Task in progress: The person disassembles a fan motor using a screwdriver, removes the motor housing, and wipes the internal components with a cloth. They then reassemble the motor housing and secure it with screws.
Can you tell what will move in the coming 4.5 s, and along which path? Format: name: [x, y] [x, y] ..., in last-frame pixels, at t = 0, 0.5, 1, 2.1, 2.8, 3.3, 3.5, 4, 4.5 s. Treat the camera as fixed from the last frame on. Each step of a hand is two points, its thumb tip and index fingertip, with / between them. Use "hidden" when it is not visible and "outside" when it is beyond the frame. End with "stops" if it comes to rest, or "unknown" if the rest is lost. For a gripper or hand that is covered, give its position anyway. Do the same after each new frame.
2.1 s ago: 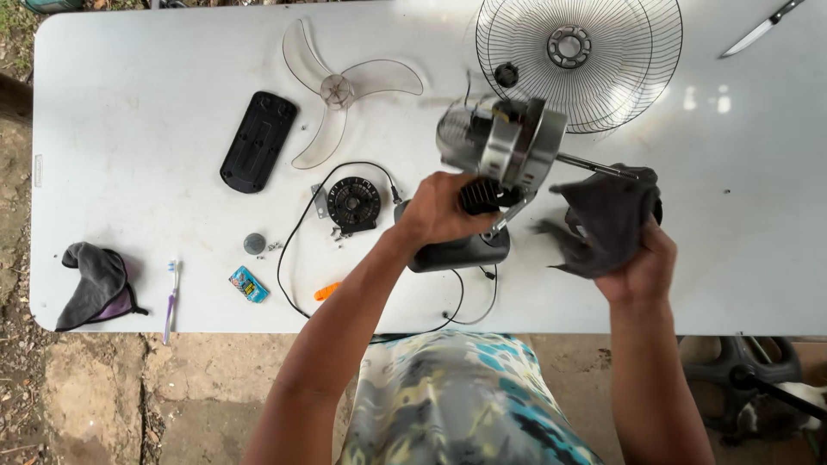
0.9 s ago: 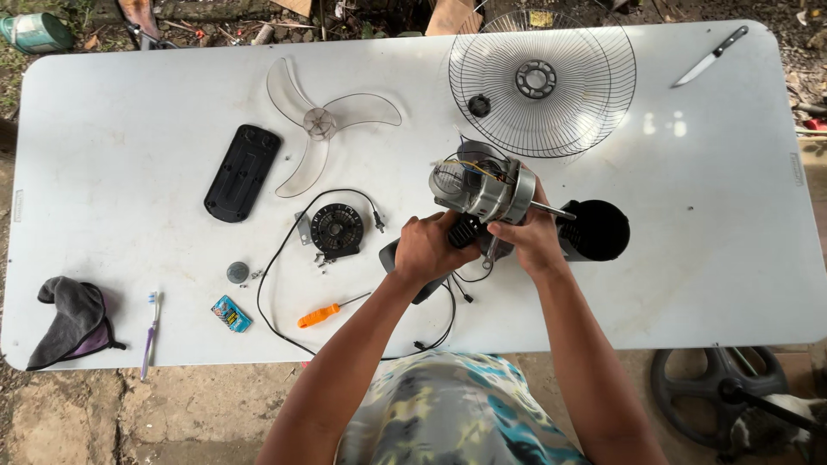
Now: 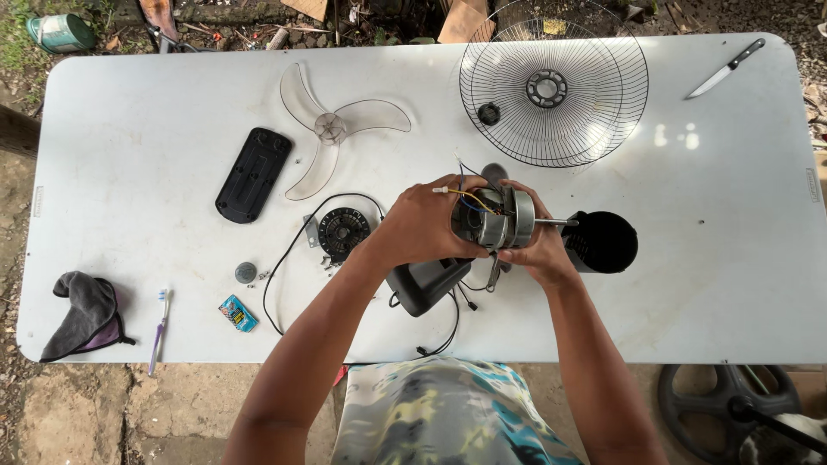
metal fan motor: [488, 217] [475, 221] [472, 224] [486, 266] [472, 279] [463, 255] [454, 239] [457, 239] [470, 235]
dark gray fan base stand: [426, 282] [448, 287] [454, 276] [480, 310] [483, 312] [478, 312] [464, 298] [456, 297] [463, 295]
dark gray cloth: [495, 176] [482, 191] [481, 190] [478, 224] [527, 304] [493, 280] [484, 262] hidden hidden
round silver motor housing cover: [519, 218] [522, 220] [519, 224] [513, 263] [490, 277] [480, 252] [470, 236] [471, 244] [477, 245]
left hand: [486, 255]/[480, 178] [473, 251]/[466, 188] [465, 262]/[456, 199] [492, 298]/[474, 234] [473, 304]/[463, 247] [465, 286]/[452, 229] [450, 270]/[447, 214] [437, 264]/[455, 209] [387, 287]/[374, 285]
right hand: [499, 256]/[504, 185] [507, 254]/[507, 192] [505, 263]/[505, 198] [521, 302]/[501, 232] [543, 274]/[529, 271] [468, 295]/[482, 242] [461, 276]/[478, 226] [448, 281]/[455, 244] [453, 275]/[470, 236]

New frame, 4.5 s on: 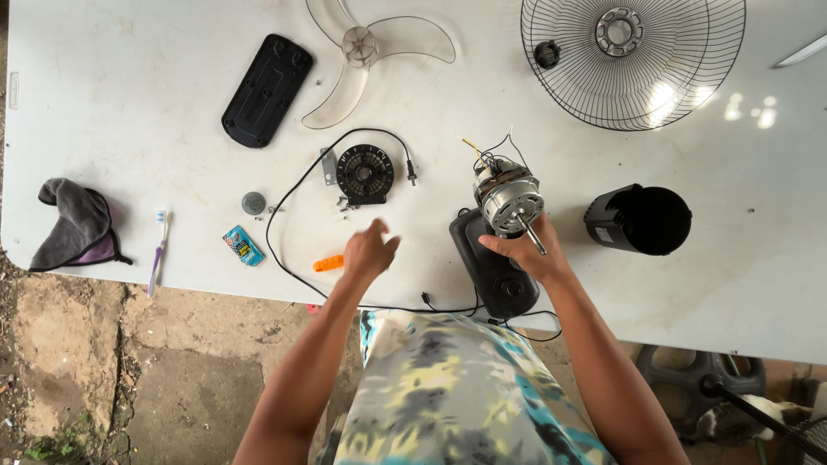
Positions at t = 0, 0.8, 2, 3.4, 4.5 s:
metal fan motor: [508, 196] [493, 189] [504, 191] [500, 198] [501, 203]
dark gray fan base stand: [495, 267] [482, 276] [482, 276] [482, 276] [494, 297]
orange-handled screwdriver: [331, 262] [382, 226] [481, 245] [400, 242] [400, 242]
left hand: [402, 237]/[387, 232] [381, 262]/[374, 257] [465, 281]/[464, 289] [466, 222]/[459, 198] [502, 270]/[493, 216]
right hand: [483, 240]/[507, 196] [475, 231]/[528, 172] [482, 216]/[533, 186] [504, 242]/[540, 192] [521, 261]/[529, 246]

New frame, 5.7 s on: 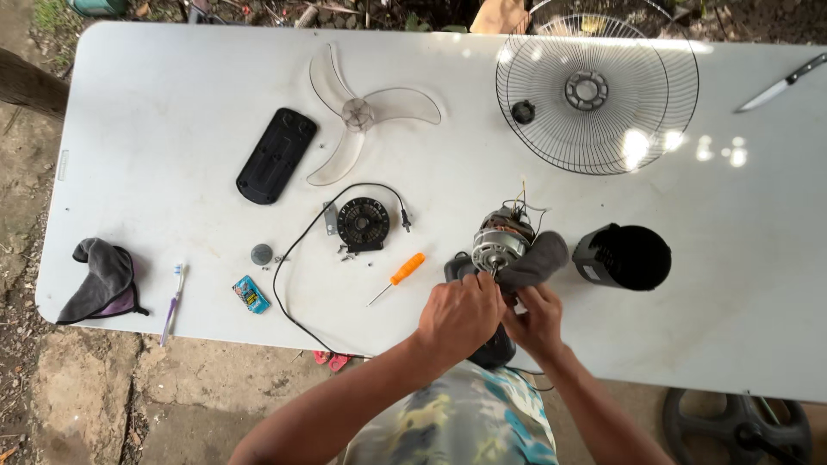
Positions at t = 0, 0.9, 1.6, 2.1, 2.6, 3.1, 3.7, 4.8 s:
metal fan motor: [503, 238] [496, 229] [501, 232] [504, 236] [506, 234] [494, 244] [480, 224] [499, 231]
dark gray cloth: [535, 262] [474, 263] [492, 261] [507, 273] [526, 318] [527, 200] [596, 189] [535, 214]
orange-handled screwdriver: [402, 274] [402, 274] [402, 274] [402, 274] [402, 274] [402, 274] [402, 274] [407, 242]
round silver motor housing cover: [499, 251] [493, 244] [501, 247] [499, 251] [499, 246] [491, 247] [483, 238] [507, 248]
left hand: [497, 288]/[479, 294] [497, 285]/[479, 291] [508, 288]/[487, 286] [496, 287]/[480, 292] [484, 281]/[472, 282] [466, 268]/[462, 263] [498, 275]/[479, 278] [412, 251]/[397, 244]
right hand: [506, 291]/[508, 282] [507, 272]/[490, 275] [515, 268]/[507, 275] [506, 272]/[502, 280] [547, 309]/[544, 311] [529, 238]/[528, 217] [609, 217]/[622, 202] [486, 267]/[525, 226]

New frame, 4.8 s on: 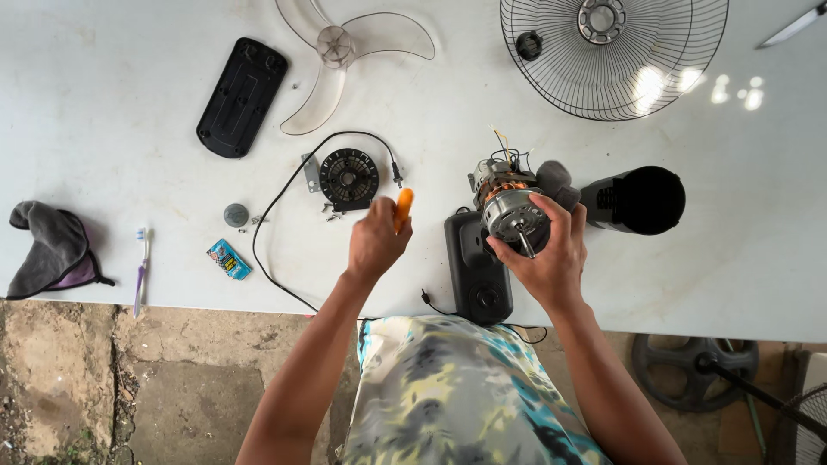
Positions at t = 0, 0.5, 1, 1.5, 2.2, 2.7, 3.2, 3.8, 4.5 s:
metal fan motor: [508, 200] [508, 198] [507, 202] [510, 197] [504, 191] [501, 191] [509, 188] [493, 183] [498, 186]
dark gray cloth: [557, 183] [557, 183] [557, 183] [557, 183] [562, 221] [557, 220] [554, 248] [537, 199] [539, 204]
orange-handled screwdriver: [403, 209] [455, 184] [452, 180] [472, 183] [523, 268] [532, 279] [525, 267] [476, 238] [256, 174]
round silver motor housing cover: [517, 220] [514, 219] [513, 221] [515, 222] [506, 211] [502, 211] [508, 211] [502, 203] [508, 206]
left hand: [409, 217]/[392, 210] [477, 199]/[456, 179] [475, 193]/[454, 175] [490, 198]/[470, 179] [516, 276]/[527, 249] [510, 279]/[517, 255] [515, 260]/[507, 244] [508, 232]/[495, 231] [278, 178]/[278, 184]
right hand: [492, 240]/[539, 196] [491, 242]/[538, 198] [491, 244]/[539, 200] [491, 246]/[536, 201] [517, 246]/[530, 230] [500, 249]/[516, 236] [550, 232]/[551, 230] [514, 238]/[519, 225] [522, 230]/[528, 221]

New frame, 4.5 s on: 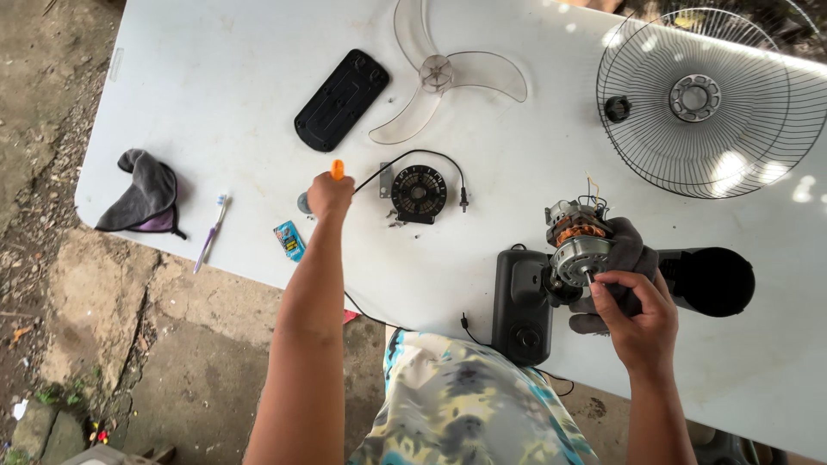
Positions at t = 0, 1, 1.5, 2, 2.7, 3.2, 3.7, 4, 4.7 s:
metal fan motor: [576, 238] [586, 237] [586, 242] [582, 240] [590, 254] [594, 267] [594, 282] [618, 296] [628, 266]
dark gray fan base stand: [522, 307] [522, 307] [522, 307] [522, 307] [522, 307] [522, 307] [522, 307] [555, 338] [545, 314]
dark gray cloth: [623, 265] [625, 286] [628, 290] [636, 294] [630, 250] [641, 262] [643, 267] [650, 264] [640, 314]
orange-handled screwdriver: [337, 172] [445, 260] stops
round silver motor housing cover: [583, 260] [590, 258] [600, 263] [622, 267] [636, 274] [642, 298] [646, 317] [666, 315] [664, 280]
left hand: [347, 179]/[344, 185] [495, 225]/[489, 229] [561, 206]/[564, 232] [563, 254]/[568, 234] [556, 244]/[561, 226] [569, 249]/[561, 245] [574, 264]/[566, 250] [606, 306]/[589, 253] [598, 274]/[567, 238]
right hand: [593, 285]/[600, 278] [598, 279]/[625, 243] [603, 292]/[631, 242] [638, 298]/[638, 238] [613, 303]/[633, 245] [622, 327]/[649, 266] [626, 345]/[658, 281] [639, 350]/[662, 281] [644, 308]/[655, 247]

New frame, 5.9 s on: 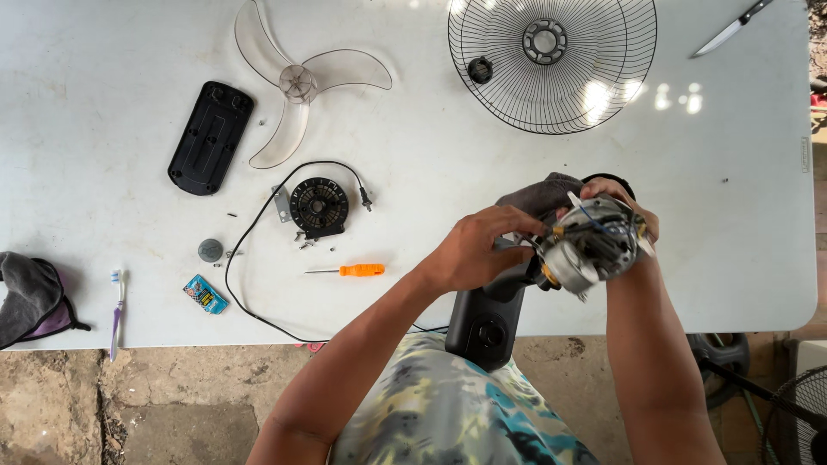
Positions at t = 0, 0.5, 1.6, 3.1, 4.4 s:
metal fan motor: [592, 244] [578, 253] [480, 219] [458, 223] [455, 305]
dark gray fan base stand: [488, 316] [490, 320] [485, 308] [441, 302] [510, 288]
dark gray cloth: [540, 198] [534, 208] hidden hidden [514, 225]
round silver motor housing cover: hidden hidden [512, 218] [523, 209] [540, 275]
left hand: [534, 262]/[544, 224] [514, 250]/[519, 230] [484, 244]/[462, 211] [476, 243]/[447, 203] [485, 304]/[458, 285]
right hand: [649, 237]/[594, 191] [634, 256]/[578, 207] [496, 283]/[490, 221] [503, 247]/[496, 231] [531, 316]/[510, 250]

